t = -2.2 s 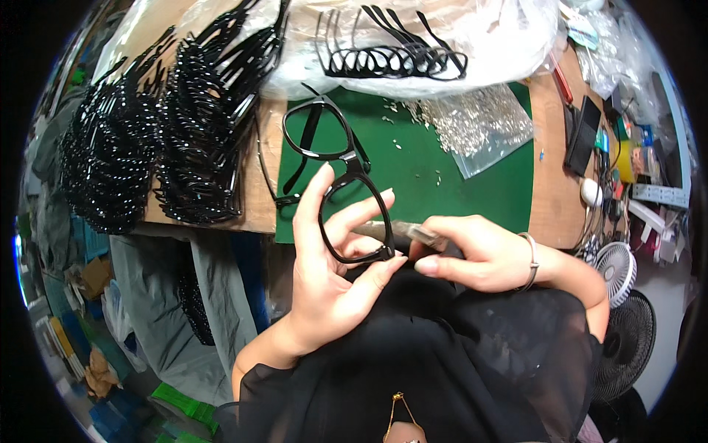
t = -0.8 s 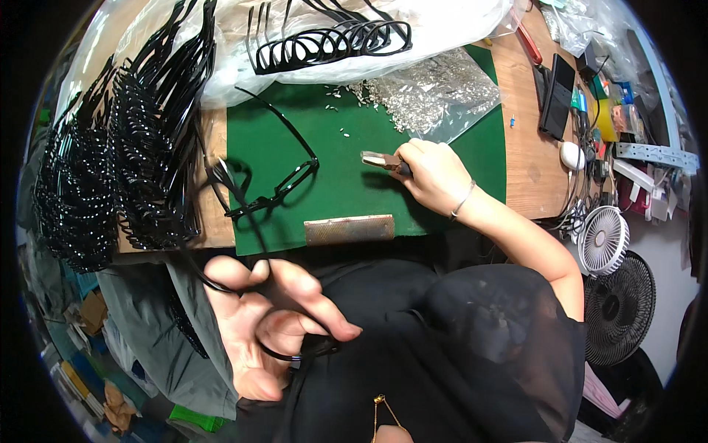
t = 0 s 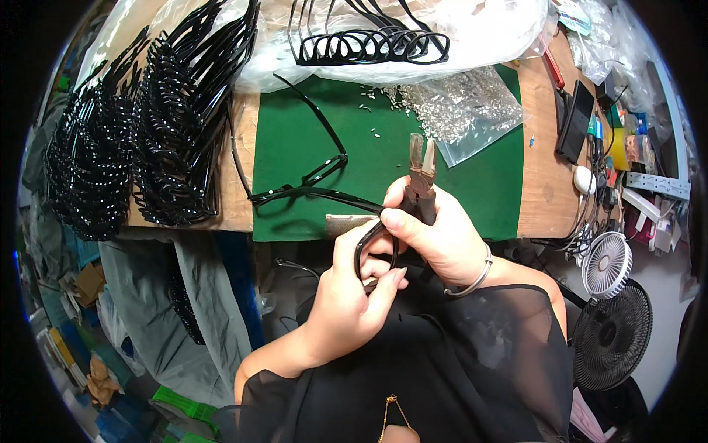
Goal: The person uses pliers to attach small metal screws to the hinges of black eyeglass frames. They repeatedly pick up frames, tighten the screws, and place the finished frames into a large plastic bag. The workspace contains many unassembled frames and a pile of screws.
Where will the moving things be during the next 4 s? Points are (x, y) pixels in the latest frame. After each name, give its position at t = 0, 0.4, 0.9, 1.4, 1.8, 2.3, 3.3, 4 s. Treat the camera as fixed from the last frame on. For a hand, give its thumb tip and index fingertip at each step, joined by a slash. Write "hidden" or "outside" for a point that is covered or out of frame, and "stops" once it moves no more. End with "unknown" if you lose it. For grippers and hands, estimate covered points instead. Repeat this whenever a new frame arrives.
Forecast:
metal pliers with dark handles: (420, 181) (417, 254) (409, 264) (453, 210) (449, 222) (423, 210) (433, 188) (433, 189)
black eyeglass frame: (374, 260) (352, 282) (372, 294) (357, 229) (321, 173) (307, 198) stops
black eyeglass frame: (409, 47) (409, 47) (409, 47) (409, 47) (409, 47) outside (343, 153) (346, 153)
left hand: (392, 275)/(377, 223) (377, 303)/(375, 259) (378, 300)/(383, 276) (382, 274)/(387, 243) (342, 171)/(338, 137) outside (394, 242)/(319, 157) (396, 238)/(335, 169)
right hand: (385, 214)/(389, 205) (409, 268)/(410, 248) (405, 264)/(415, 246) (442, 230)/(448, 214) (435, 237)/(443, 221) (437, 222)/(435, 197) (419, 207)/(425, 192) (402, 223)/(404, 214)

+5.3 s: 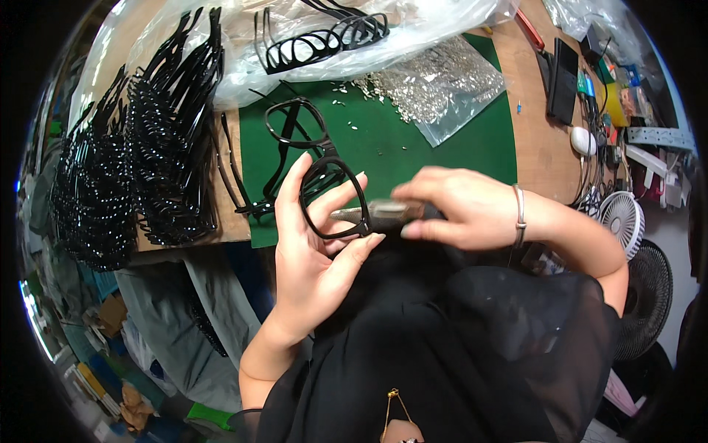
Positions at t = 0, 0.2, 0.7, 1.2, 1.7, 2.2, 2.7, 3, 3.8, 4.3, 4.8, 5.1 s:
metal pliers with dark handles: (405, 210) (405, 184) (415, 152) (401, 145) (419, 156) (424, 180) (403, 247) (407, 244) (433, 180) (435, 183) (393, 176) (414, 129)
black eyeglass frame: (326, 150) (328, 155) (298, 280) (359, 236) (370, 238) (359, 263) (361, 281) (365, 278) (274, 199) (276, 214) stops
black eyeglass frame: (352, 33) (352, 33) (352, 33) (352, 33) (352, 33) (352, 33) (352, 33) (352, 33) (352, 33) outside (206, 45) (285, 149)
left hand: (379, 238)/(309, 156) (380, 246)/(306, 154) (304, 326)/(286, 256) (380, 255)/(365, 208) (393, 253)/(368, 204) (389, 281)/(372, 224) (377, 296)/(376, 258) (377, 285)/(382, 258) (315, 201)/(297, 172) outside (238, 224)/(174, 77) (356, 248)/(241, 164)
right hand: (412, 229)/(407, 201) (420, 193)/(415, 151) (420, 162)/(423, 154) (408, 154)/(417, 148) (377, 192)/(384, 188) (381, 227)/(384, 206) (404, 256)/(402, 236) (408, 238)/(411, 225) (419, 203)/(423, 189) (422, 205)/(424, 190) (409, 181)/(404, 149) (414, 151)/(419, 143)

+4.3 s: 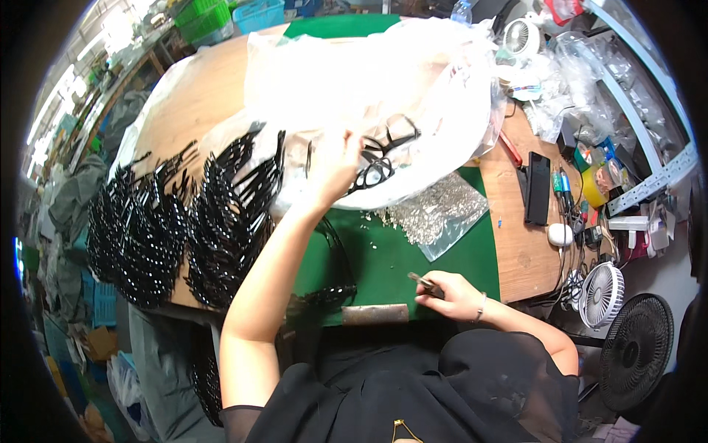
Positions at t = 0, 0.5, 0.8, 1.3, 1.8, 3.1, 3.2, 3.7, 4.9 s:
metal pliers with dark handles: (428, 286) (398, 282) (415, 247) (398, 263) (403, 268) (406, 287) (403, 292) (406, 272) (408, 277)
black eyeglass frame: (382, 144) (323, 203) (336, 255) (346, 256) (349, 252) (363, 249) (358, 254) (338, 322) (368, 325)
left hand: (360, 139)/(359, 145) (330, 281)/(282, 198) (371, 320)/(307, 259) (383, 311)/(332, 260) (388, 307)/(340, 257) (383, 311)/(346, 252) (384, 311)/(346, 252) (347, 350)/(322, 292) (390, 345)/(379, 307)
right hand: (419, 302)/(421, 291) (411, 286)/(407, 262) (415, 264)/(419, 257) (408, 271)/(410, 261) (383, 292)/(389, 292) (413, 299)/(411, 269) (412, 299)/(411, 268) (415, 279)/(418, 272) (382, 304)/(385, 289)

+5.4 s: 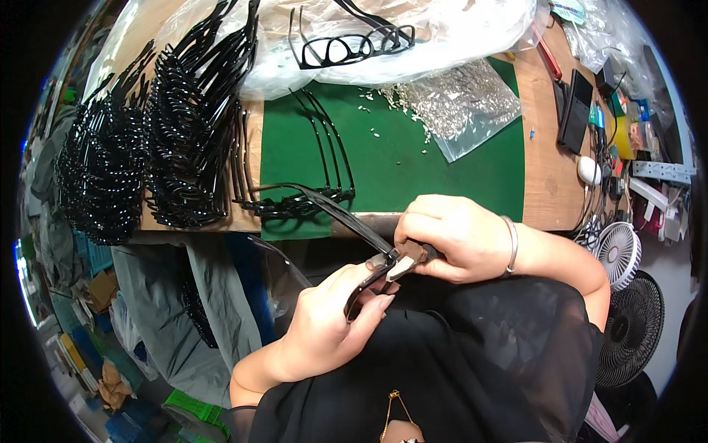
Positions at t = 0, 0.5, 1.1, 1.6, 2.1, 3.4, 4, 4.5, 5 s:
metal pliers with dark handles: (409, 256) (433, 239) (434, 205) (431, 200) (432, 171) (429, 192) (442, 173) (433, 188) (411, 230)
black eyeglass frame: (368, 284) (374, 276) (310, 191) (310, 207) stops
black eyeglass frame: (377, 42) (377, 42) (377, 42) outside (289, 168) (325, 155) (374, 120) (358, 137) (353, 144)
left hand: (383, 299)/(384, 264) (391, 291)/(396, 259) (339, 198)/(331, 144) outside (363, 285)/(228, 178) (388, 242)/(297, 171) (406, 221)/(329, 150) (399, 241)/(316, 148) (396, 242)/(321, 148)
right hand: (411, 262)/(407, 243) (424, 254)/(425, 229) (426, 222)/(429, 208) (431, 214)/(431, 194) (440, 185)/(439, 163) (390, 226)/(394, 213) (413, 206)/(410, 200) (396, 234)/(390, 208) (411, 259)/(422, 238)

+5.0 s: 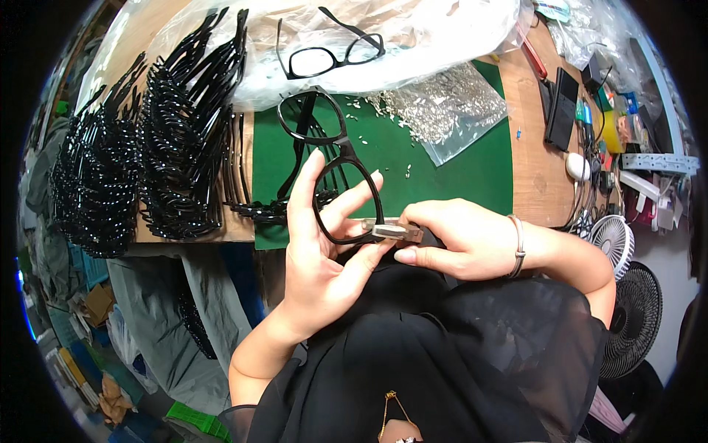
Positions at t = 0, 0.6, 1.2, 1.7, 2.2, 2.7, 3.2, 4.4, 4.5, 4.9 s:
metal pliers with dark handles: (403, 231) (419, 202) (411, 170) (421, 175) (406, 177) (444, 215) (408, 248) (451, 190) (441, 181) (434, 193)
black eyeglass frame: (277, 208) (277, 208) (277, 208) (277, 208) (277, 208) (277, 208) (277, 208) (277, 208) (290, 210) (291, 228)
black eyeglass frame: (269, 205) (269, 205) (269, 205) (269, 205) (269, 205) (269, 205) (269, 205) (269, 205) (281, 207) (283, 226)
black eyeglass frame: (283, 213) (283, 213) (283, 213) (283, 213) (283, 213) (283, 213) (283, 213) (283, 213) (300, 212) (301, 229)
black eyeglass frame: (290, 217) (290, 217) (290, 217) (290, 217) (290, 217) (290, 217) (290, 217) (290, 217) (309, 213) (311, 231)
black eyeglass frame: (344, 150) (305, 155) (303, 287) (367, 245) (365, 248) (347, 276) (361, 278) (323, 220) (318, 215) (322, 232)
left hand: (388, 242)/(313, 155) (377, 249)/(286, 146) (266, 312)/(303, 285) (386, 263)/(367, 213) (389, 265)/(370, 213) (374, 305)/(371, 245) (388, 300)/(387, 255) (347, 229)/(330, 187) (322, 215)/(307, 184) (321, 235)/(315, 220)
right hand: (404, 259)/(414, 238) (426, 216)/(426, 176) (420, 184)/(423, 174) (400, 197)/(406, 188) (374, 211)/(378, 204) (419, 239)/(422, 224) (412, 262)/(417, 244) (433, 206)/(441, 196) (427, 201)/(432, 191) (425, 211)/(430, 196)

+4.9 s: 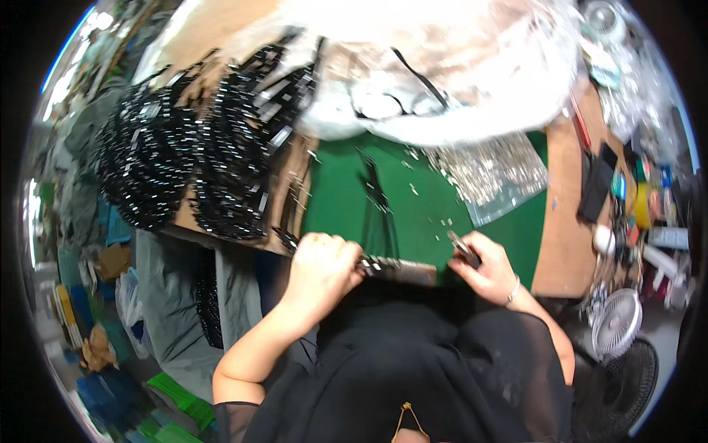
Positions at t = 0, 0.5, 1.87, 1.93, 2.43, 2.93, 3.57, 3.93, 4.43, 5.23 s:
metal pliers with dark handles: (465, 250) (476, 232) (438, 255) (445, 253) (432, 235) (436, 241) (445, 243) (441, 245) (440, 238) (422, 273)
black eyeglass frame: (332, 257) (214, 243) hidden hidden hidden hidden hidden hidden hidden hidden
black eyeglass frame: (324, 253) (208, 240) hidden hidden hidden hidden hidden hidden hidden hidden
black eyeglass frame: (341, 260) (220, 246) hidden hidden hidden hidden hidden hidden hidden hidden
black eyeglass frame: (350, 264) (226, 249) hidden hidden hidden hidden hidden hidden hidden hidden
black eyeglass frame: (358, 266) (232, 251) hidden hidden hidden hidden hidden hidden hidden hidden
black eyeglass frame: (406, 106) (406, 106) (353, 220) (350, 222) (367, 219) (375, 211) (390, 200) (390, 201) (385, 193) (390, 204)
left hand: (356, 268)/(354, 254) (221, 254)/(211, 242) (363, 279)/(333, 226) (369, 282)/(329, 222) (391, 299)/(336, 220) (407, 284)/(350, 216) (417, 280)/(367, 212) (413, 277)/(363, 213) (407, 274)/(358, 204) (406, 279)/(372, 209)
right hand: (453, 266)/(461, 252) (460, 246)/(467, 243) (449, 268)/(448, 241) (456, 261)/(457, 242) (443, 246)/(444, 237) (439, 253)/(443, 242) (415, 268)/(417, 265) (409, 272)/(417, 267) (410, 264)/(410, 257) (419, 289)/(436, 278)

